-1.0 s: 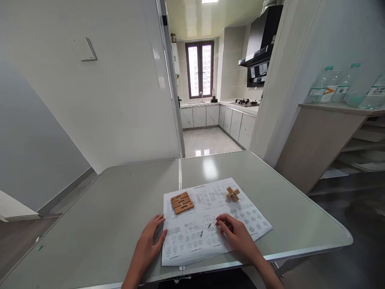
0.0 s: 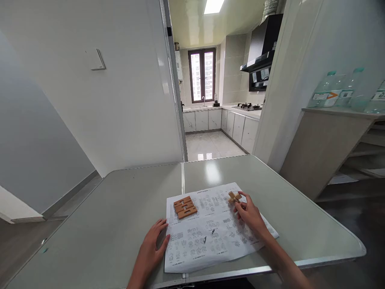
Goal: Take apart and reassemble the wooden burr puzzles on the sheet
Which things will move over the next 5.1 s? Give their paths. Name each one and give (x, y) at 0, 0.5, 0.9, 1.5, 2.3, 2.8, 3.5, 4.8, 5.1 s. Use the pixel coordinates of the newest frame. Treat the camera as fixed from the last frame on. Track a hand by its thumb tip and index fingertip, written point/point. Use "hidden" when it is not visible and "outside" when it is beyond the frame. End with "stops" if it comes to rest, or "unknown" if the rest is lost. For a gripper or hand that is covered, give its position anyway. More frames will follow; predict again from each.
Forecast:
light wooden notched puzzle piece: (234, 198) (234, 199) (219, 218) (208, 251) (204, 237) (209, 238) (207, 236) (217, 231) (217, 232)
left hand: (168, 236)/(170, 225) (168, 235)/(169, 225) (172, 232)/(174, 226) (201, 238)/(211, 235) (199, 242)/(196, 222) (205, 242)/(200, 226) (203, 234)/(203, 228) (190, 235)/(184, 222) (199, 245)/(188, 223)
right hand: (235, 202)/(238, 193) (230, 201)/(234, 194) (219, 227)/(217, 210) (210, 271)/(201, 234) (208, 247)/(205, 240) (211, 245)/(208, 248) (212, 243)/(213, 250) (218, 243)/(216, 221) (216, 242)/(217, 221)

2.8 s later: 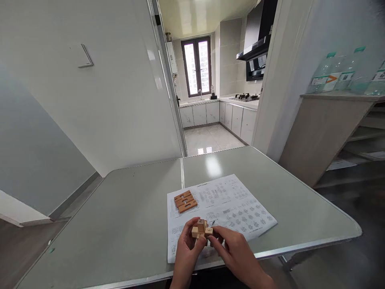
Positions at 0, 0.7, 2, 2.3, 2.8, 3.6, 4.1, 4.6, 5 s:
light wooden notched puzzle piece: (208, 230) (206, 228) (216, 223) (217, 223) (215, 220) (215, 220) (213, 225) (204, 228) (185, 224)
light wooden notched puzzle piece: hidden hidden (191, 225) (195, 227) (208, 231) (226, 224) (218, 225) (210, 228) (189, 222)
light wooden notched puzzle piece: hidden hidden (188, 231) (194, 235) (209, 240) (208, 224) (208, 227) (200, 231) (182, 228)
left hand: (204, 234)/(200, 219) (201, 226)/(202, 221) (189, 229)/(184, 216) (199, 237)/(188, 217) (217, 246)/(202, 220) (213, 238)/(207, 211) (220, 239)/(216, 211) (213, 236)/(206, 213) (193, 227)/(183, 212)
right hand: (210, 236)/(208, 240) (211, 234)/(212, 241) (218, 234)/(215, 213) (216, 233)/(217, 213) (215, 235)/(212, 230) (223, 209)/(229, 223) (214, 211)/(216, 217) (205, 213)/(205, 215) (201, 220)/(200, 217)

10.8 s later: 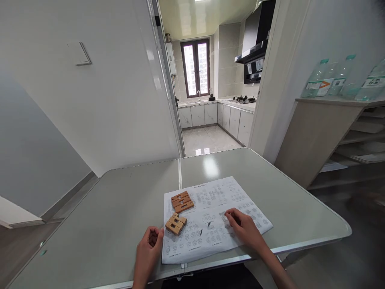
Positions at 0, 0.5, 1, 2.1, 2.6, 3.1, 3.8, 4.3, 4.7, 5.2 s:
brown slotted wooden slat: (180, 196) (180, 196) (180, 196) (180, 196) (180, 196) (178, 197) (185, 193) (199, 201) (208, 207) (215, 211)
brown notched wooden slat: (182, 201) (182, 201) (182, 201) (182, 201) (182, 201) (179, 203) (186, 199) (200, 207) (210, 214) (216, 219)
brown slotted wooden slat: (185, 207) (185, 207) (185, 207) (185, 207) (185, 207) (181, 208) (187, 204) (202, 213) (211, 222) (218, 229)
right hand: (226, 214)/(226, 219) (227, 214)/(226, 219) (226, 214)/(225, 219) (227, 214)/(225, 218) (223, 214)/(222, 219) (187, 212)/(180, 197) (186, 210)/(185, 195) (203, 218)/(200, 202) (213, 227)/(209, 209) (220, 233)/(217, 214)

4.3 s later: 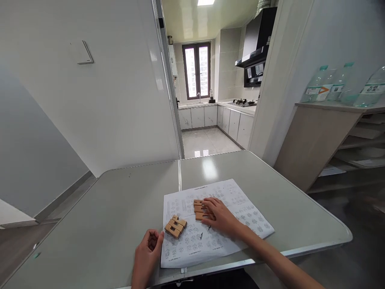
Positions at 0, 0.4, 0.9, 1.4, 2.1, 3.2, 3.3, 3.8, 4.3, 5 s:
brown slotted wooden slat: (200, 203) (209, 210) (216, 214) (217, 217) (219, 217) (210, 210) (207, 211) (205, 220) (208, 224) (208, 225)
brown notched wooden slat: (201, 210) (211, 217) (218, 222) (220, 225) (223, 224) stops
brown slotted wooden slat: (202, 216) (212, 225) (219, 232) (221, 235) (225, 236) (222, 239) (222, 237) (215, 217) stops
left hand: (166, 234)/(159, 242) (165, 233)/(160, 242) (165, 232)/(160, 241) (173, 234)/(169, 241) (220, 232)/(218, 229) (209, 211)/(206, 215) (205, 212)/(203, 218) (202, 227)/(207, 229) (205, 230)/(210, 231) (205, 231)/(210, 232)
right hand: (204, 221)/(201, 204) (213, 230)/(210, 212) (221, 237)/(218, 217) (223, 241)/(218, 217) (232, 227)/(230, 223) (228, 242)/(230, 243) (229, 238)/(229, 242) (219, 225)/(213, 225) (219, 227)/(212, 221) (218, 229)/(211, 217)

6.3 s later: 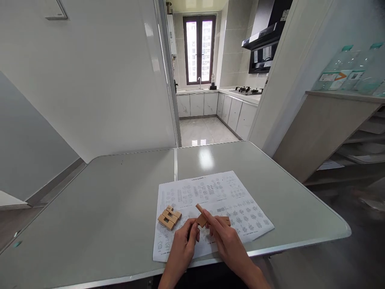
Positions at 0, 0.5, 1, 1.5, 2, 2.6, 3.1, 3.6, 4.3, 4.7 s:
brown slotted wooden slat: (200, 221) (199, 220) (199, 220) (200, 217) (200, 216) (199, 217) (196, 216) stops
brown notched wooden slat: (223, 221) (223, 221) (223, 221) (223, 221) (223, 221) (223, 221) (216, 222) (217, 221) (223, 224) (225, 222)
brown slotted wooden slat: (205, 214) (202, 213) (199, 217) (197, 219) (197, 220) (197, 220) (195, 220) stops
left hand: (199, 224)/(202, 233) (198, 223)/(202, 230) (198, 223)/(202, 228) (196, 223)/(197, 234) (198, 223)/(199, 234) (197, 224)/(200, 231) (194, 221)/(196, 232) stops
right hand: (215, 229)/(205, 209) (213, 230)/(202, 208) (213, 232)/(197, 212) (209, 233)/(193, 214) (208, 234)/(195, 215) (205, 233)/(193, 215) (221, 224)/(214, 213) (219, 222)/(218, 226) (222, 224)/(222, 228) (225, 218)/(220, 219)

